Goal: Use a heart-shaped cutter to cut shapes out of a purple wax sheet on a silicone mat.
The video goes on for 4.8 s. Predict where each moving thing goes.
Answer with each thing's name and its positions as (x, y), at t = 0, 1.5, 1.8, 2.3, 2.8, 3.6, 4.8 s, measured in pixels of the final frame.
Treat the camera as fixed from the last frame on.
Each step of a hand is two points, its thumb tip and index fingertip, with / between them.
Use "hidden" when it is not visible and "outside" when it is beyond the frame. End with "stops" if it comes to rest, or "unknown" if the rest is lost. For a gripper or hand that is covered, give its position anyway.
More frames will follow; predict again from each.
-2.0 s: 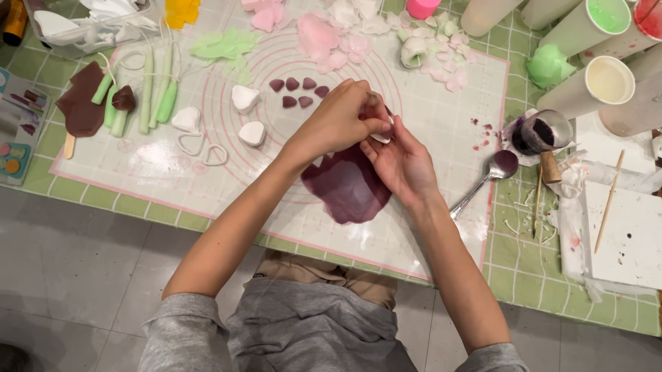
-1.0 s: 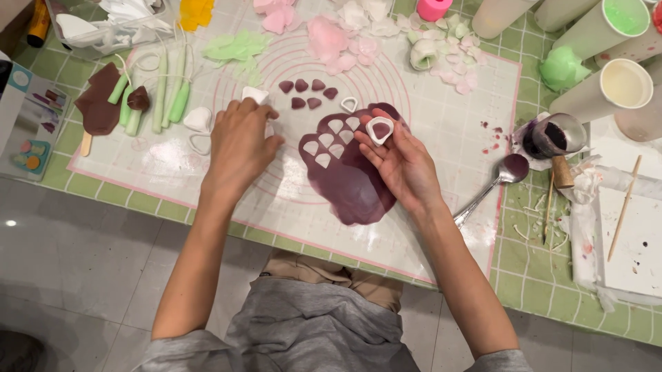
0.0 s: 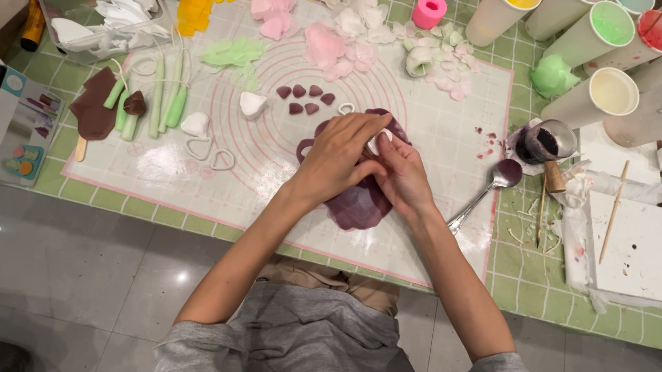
small white heart-shaped cutter: (345, 109) (345, 109) (345, 109) (345, 109) (345, 109) (362, 125) (368, 127)
white concave petal mold half: (382, 142) (378, 142) (382, 138) (403, 125) (425, 119) (404, 132) (393, 136)
white petal mold press half: (381, 139) (276, 141) stops
purple wax petal: hidden (375, 143) (375, 142) (315, 83) (304, 83) stops
left hand: (375, 165)/(387, 118) (355, 137)/(355, 123) (370, 145)/(365, 138) (316, 87)/(306, 85) (319, 116)/(313, 100) (362, 137)/(360, 120) (360, 143)/(353, 140)
right hand: (385, 135)/(368, 133) (396, 139)/(374, 129) (395, 137)/(377, 130) (421, 123)/(404, 112) (445, 115)/(430, 101) (392, 141)/(375, 119) (381, 145)/(371, 129)

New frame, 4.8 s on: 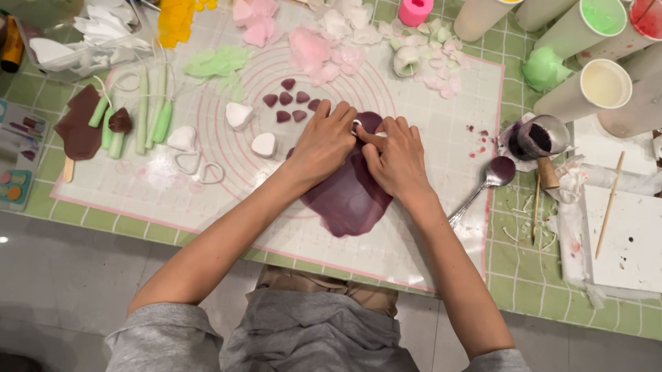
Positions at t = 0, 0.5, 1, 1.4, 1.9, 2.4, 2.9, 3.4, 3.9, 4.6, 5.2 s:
small white heart-shaped cutter: (356, 127) (356, 128) (355, 130) (355, 132) (371, 124) (368, 131) (365, 132) hidden hidden hidden (334, 106)
white concave petal mold half: (381, 134) hidden hidden hidden (397, 143) (398, 146) (402, 145) (411, 136) (397, 132) (386, 131) (387, 126)
purple wax petal: hidden hidden hidden hidden (371, 125) (368, 132) (372, 131) (381, 117) (383, 112) (384, 130) (388, 125)
left hand: (349, 143)/(342, 141) (344, 136)/(345, 131) (359, 140)/(353, 127) (358, 143)/(356, 124) (367, 124)/(369, 117) (367, 132)/(367, 125) (366, 130)/(363, 123) (331, 102)/(339, 99) (377, 113)/(374, 110) (382, 130)/(375, 125) (326, 116)/(335, 100)
right hand: (369, 144)/(359, 129) (369, 140)/(363, 131) (389, 137)/(375, 118) (389, 136)/(375, 118) (372, 137)/(378, 114) (369, 144)/(373, 121) (378, 136)/(377, 130) (389, 125)/(384, 125) (415, 111)/(384, 112) (397, 122)/(376, 118) (403, 121)/(380, 109)

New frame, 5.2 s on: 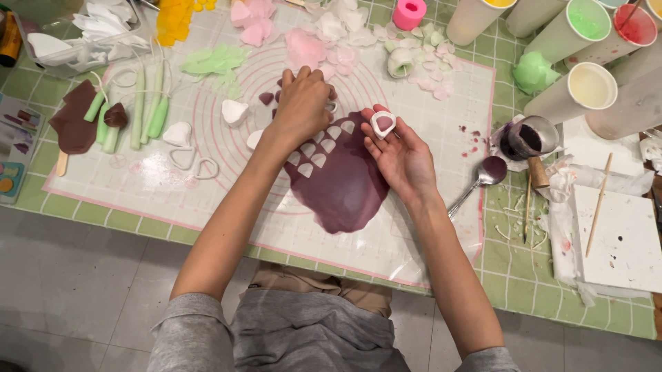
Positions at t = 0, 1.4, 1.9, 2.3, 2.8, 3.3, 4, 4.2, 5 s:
white concave petal mold half: (383, 124) (376, 133) (385, 138) (379, 135) (364, 133) (371, 137) (392, 117) (401, 113) (418, 121)
white petal mold press half: (254, 139) (374, 130) (384, 135) (378, 133) (275, 129) (260, 145) stops
purple wax petal: (384, 123) hidden hidden hidden (366, 132) (368, 138) (321, 86) hidden hidden
left hand: (322, 113)/(331, 98) (367, 147)/(393, 97) (381, 160)/(389, 110) (377, 154)/(381, 119) (296, 148)/(274, 116) (355, 139)/(356, 124) (321, 86)/(311, 83) (320, 78)/(323, 71) (330, 98)/(332, 101)
right hand: (399, 119)/(376, 107) (383, 124)/(366, 128) (385, 127)/(368, 126) (383, 127)/(364, 124) (381, 129)/(357, 116) (390, 131)/(366, 128) (412, 111)/(391, 104) (425, 107)/(401, 101) (424, 117)/(411, 102)

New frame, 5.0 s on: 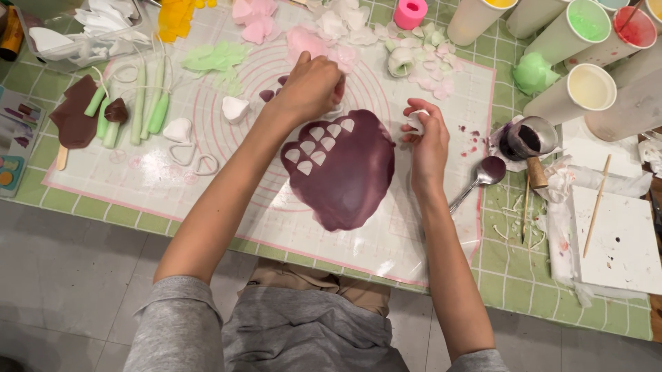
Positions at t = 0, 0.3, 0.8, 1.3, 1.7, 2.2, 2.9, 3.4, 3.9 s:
small white heart-shaped cutter: (337, 105) (365, 116) (362, 122) (364, 120) (365, 121) (364, 122) (364, 121) (364, 121) (376, 110)
white concave petal mold half: (418, 120) (393, 133) (388, 141) hidden hidden hidden (408, 135) (407, 134) (402, 133)
left hand: (330, 97)/(333, 100) (363, 108)/(358, 107) (360, 114)/(356, 113) (359, 127)/(357, 118) (358, 126)/(355, 122) (360, 126)/(355, 118) (362, 129)/(362, 116) (361, 129)/(362, 117) (372, 110)/(374, 97)
right hand: (424, 116)/(411, 101) (378, 129)/(375, 111) (374, 135)/(368, 122) (376, 136)/(369, 125) (375, 135)/(371, 130) (373, 140)/(369, 129) (400, 131)/(394, 111) (398, 131)/(392, 112) (374, 129)/(384, 97)

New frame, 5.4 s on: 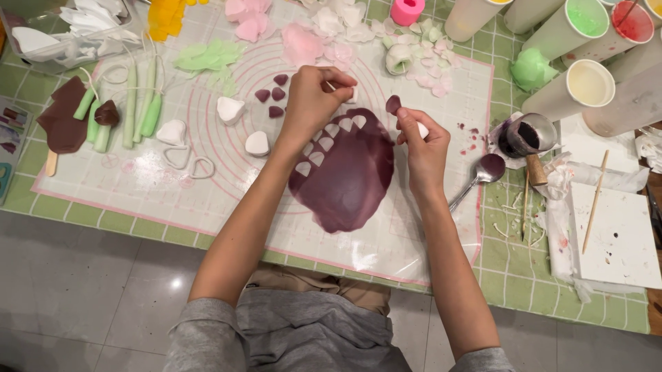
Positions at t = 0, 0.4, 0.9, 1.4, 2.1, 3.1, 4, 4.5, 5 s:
white concave petal mold half: (421, 130) (414, 131) (381, 127) (373, 130) (375, 131) (365, 132) (363, 130) (362, 130) (353, 133)
purple wax petal: (393, 104) (387, 107) (374, 118) (371, 129) (373, 130) hidden hidden (359, 130) (353, 133)
left hand: (355, 93)/(358, 86) (357, 86)/(357, 82) (376, 112)/(371, 112) (367, 124)/(360, 119) (369, 129)/(373, 123) (361, 129)/(363, 124) (355, 132)/(361, 125) (357, 129)/(356, 123) (347, 116)/(348, 111)
right hand: (402, 112)/(393, 114) (398, 115)/(387, 117) (397, 116)/(375, 113) (385, 119)/(364, 116) (388, 117)/(367, 117) (368, 133)/(351, 114) (362, 135)/(353, 104) (358, 141)/(359, 102) (355, 140)/(347, 106)

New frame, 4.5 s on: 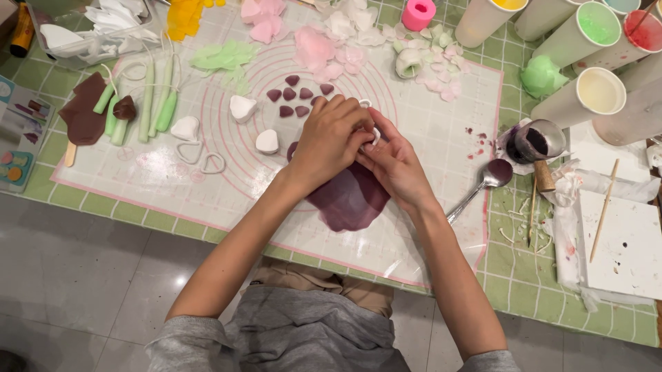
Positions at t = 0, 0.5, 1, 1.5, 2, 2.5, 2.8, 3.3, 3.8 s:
white concave petal mold half: (371, 137) (363, 140) (364, 137) (362, 140) (365, 140) (377, 139) (383, 139) (390, 139) (370, 140)
white petal mold press half: (267, 142) (267, 142) (268, 142) (304, 131) (360, 136) (375, 136) (382, 136) (389, 136) (368, 137)
left hand: (367, 136)/(366, 130) (357, 123)/(359, 118) (274, 139)/(269, 118) (317, 150)/(310, 100) (359, 156)/(378, 105) (380, 137)/(374, 108) (383, 133)/(388, 120) (387, 131)/(394, 120) (376, 132)/(362, 102)
right hand: (368, 148)/(370, 110) (364, 147)/(358, 114) (369, 142)/(356, 119) (380, 130)/(352, 120) (388, 128)/(361, 123) (384, 133)/(365, 120) (388, 134)/(373, 122) (392, 135)/(381, 123) (383, 133)/(361, 122)

